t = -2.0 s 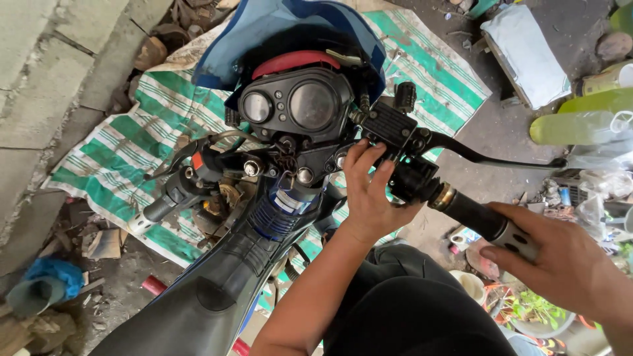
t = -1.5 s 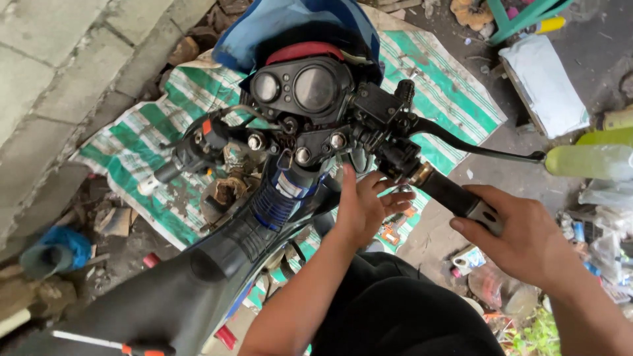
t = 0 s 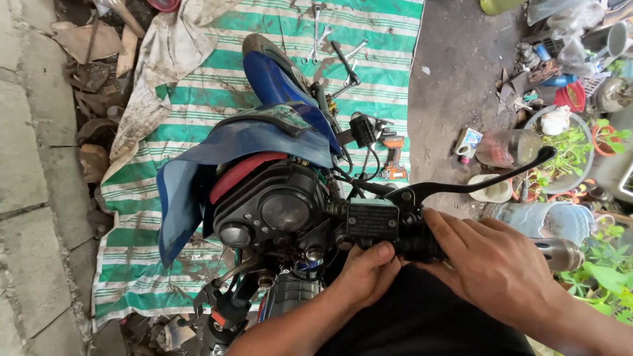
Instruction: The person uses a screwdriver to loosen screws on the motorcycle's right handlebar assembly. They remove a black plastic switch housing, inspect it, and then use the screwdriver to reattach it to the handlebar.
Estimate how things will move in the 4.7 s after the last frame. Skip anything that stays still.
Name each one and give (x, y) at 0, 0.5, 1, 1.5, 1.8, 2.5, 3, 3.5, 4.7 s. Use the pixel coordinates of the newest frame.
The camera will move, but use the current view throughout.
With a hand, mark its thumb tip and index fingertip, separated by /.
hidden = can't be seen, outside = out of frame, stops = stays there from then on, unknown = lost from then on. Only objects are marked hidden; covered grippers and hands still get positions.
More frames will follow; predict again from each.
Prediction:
black throttle grip with metal end: (529, 253) (531, 250) (535, 253) (543, 260) (544, 262) (483, 243) (490, 245) (526, 255) (531, 226)
left hand: (389, 247)/(398, 226) (391, 245)/(405, 222) (377, 235)/(405, 216) (382, 232)/(395, 222) (383, 232)/(395, 227) (384, 251)/(394, 248) (401, 239)/(405, 244) (422, 222)/(422, 215) (387, 265)/(383, 258)
right hand: (416, 267)/(427, 210) (414, 262)/(424, 208) (409, 260)/(421, 205) (409, 264)/(423, 207) (407, 267)/(425, 209) (481, 259)/(492, 244) (491, 255)/(500, 257) (547, 241)/(530, 267) (554, 206)/(532, 235)

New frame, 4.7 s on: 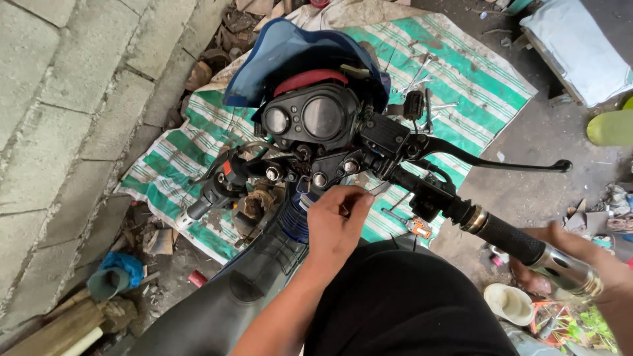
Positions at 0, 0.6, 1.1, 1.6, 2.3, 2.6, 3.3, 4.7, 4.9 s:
left hand: (371, 197)/(371, 197) (403, 192)/(397, 198) (399, 194)/(391, 198) (391, 190)/(390, 197) (394, 193)/(386, 207) (392, 196)/(389, 196) (391, 182)/(389, 195) (371, 217)/(379, 213) (387, 214)/(391, 210)
right hand: (545, 238)/(514, 271) (484, 263)/(469, 266) (502, 304)/(472, 281) (491, 272)/(471, 262) (508, 259)/(474, 258) (549, 246)/(533, 246) (425, 176)/(430, 179) unknown

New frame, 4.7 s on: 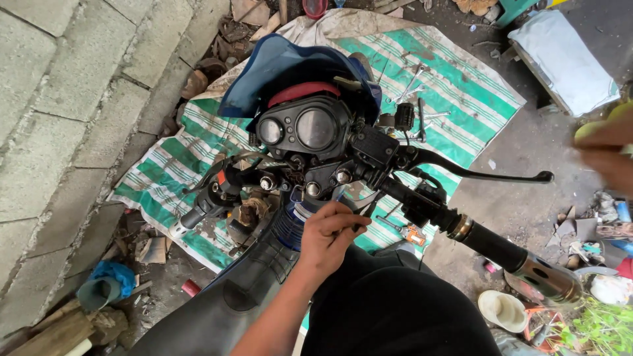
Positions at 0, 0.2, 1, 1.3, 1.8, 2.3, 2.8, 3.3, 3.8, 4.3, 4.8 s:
black plastic switch housing half: hidden hidden hidden hidden hidden (434, 199) (434, 199) (431, 191) (458, 188) outside outside
left hand: (362, 223)/(370, 220) (379, 220)/(383, 217) (359, 222)/(354, 225) (386, 222)/(377, 222) (385, 210)/(378, 208) (464, 261)/(453, 268) (439, 239)/(430, 230) (428, 250)/(421, 246) (418, 245)/(413, 238) outside outside

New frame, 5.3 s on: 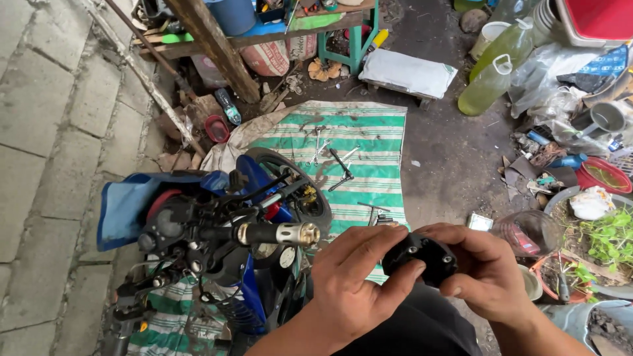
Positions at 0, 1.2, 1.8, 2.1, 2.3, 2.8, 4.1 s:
black plastic switch housing half: (419, 257) (391, 258) (392, 242) (398, 239) (400, 237) (397, 237) (381, 253)
left hand: (419, 261)/(403, 228) (387, 258)/(377, 236) (381, 255)/(369, 218) (393, 263)/(368, 215) (397, 264)/(370, 214) (396, 262)/(370, 217) (379, 247)/(367, 225)
right hand: (452, 290)/(428, 242) (400, 298)/(406, 246) (430, 265)/(405, 231) (442, 247)/(405, 230) (443, 234)/(402, 230) (440, 229)/(397, 229) (412, 281)/(396, 239)

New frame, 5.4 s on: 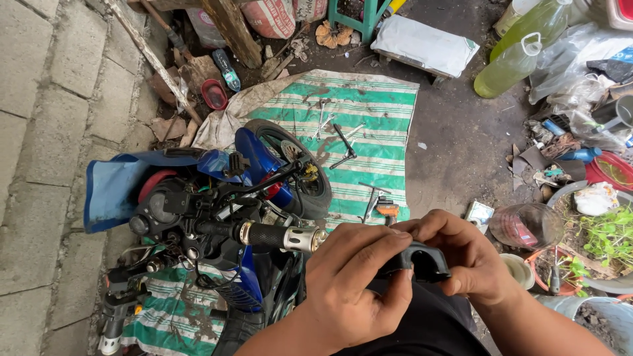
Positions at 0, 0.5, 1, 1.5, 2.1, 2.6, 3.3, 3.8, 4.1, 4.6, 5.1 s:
black plastic switch housing half: (417, 261) (410, 266) (404, 259) (352, 274) (216, 316) (215, 311) (224, 307) (217, 306) (222, 302) (223, 294) (291, 275)
left hand: (405, 264)/(405, 236) (406, 256)/(402, 240) (400, 250)/(398, 232) (325, 270)/(319, 247) (172, 256)/(172, 248) (193, 244)/(197, 231) (192, 234)/(194, 233) (191, 229)/(187, 233) (129, 219)/(128, 224) (181, 278)/(202, 276) (284, 287)/(294, 252)
right hand: (450, 287)/(421, 238) (437, 295)/(416, 243) (422, 290)/(415, 241) (379, 300)/(357, 238) (214, 346)/(218, 297) (206, 339)/(221, 293) (218, 340)/(229, 288) (209, 338)/(224, 285) (214, 335)/(229, 281) (232, 325)/(240, 275) (298, 293)/(307, 257)

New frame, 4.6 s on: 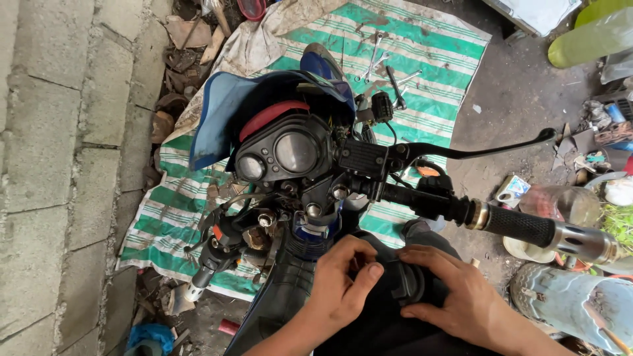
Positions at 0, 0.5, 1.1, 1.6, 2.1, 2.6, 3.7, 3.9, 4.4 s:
black plastic switch housing half: (405, 281) (452, 259) outside outside outside outside outside outside outside
left hand: (377, 264)/(375, 256) (479, 281)/(452, 232) outside outside outside outside outside outside outside
right hand: (402, 311)/(402, 254) (457, 279)/(453, 237) outside outside outside outside outside outside outside

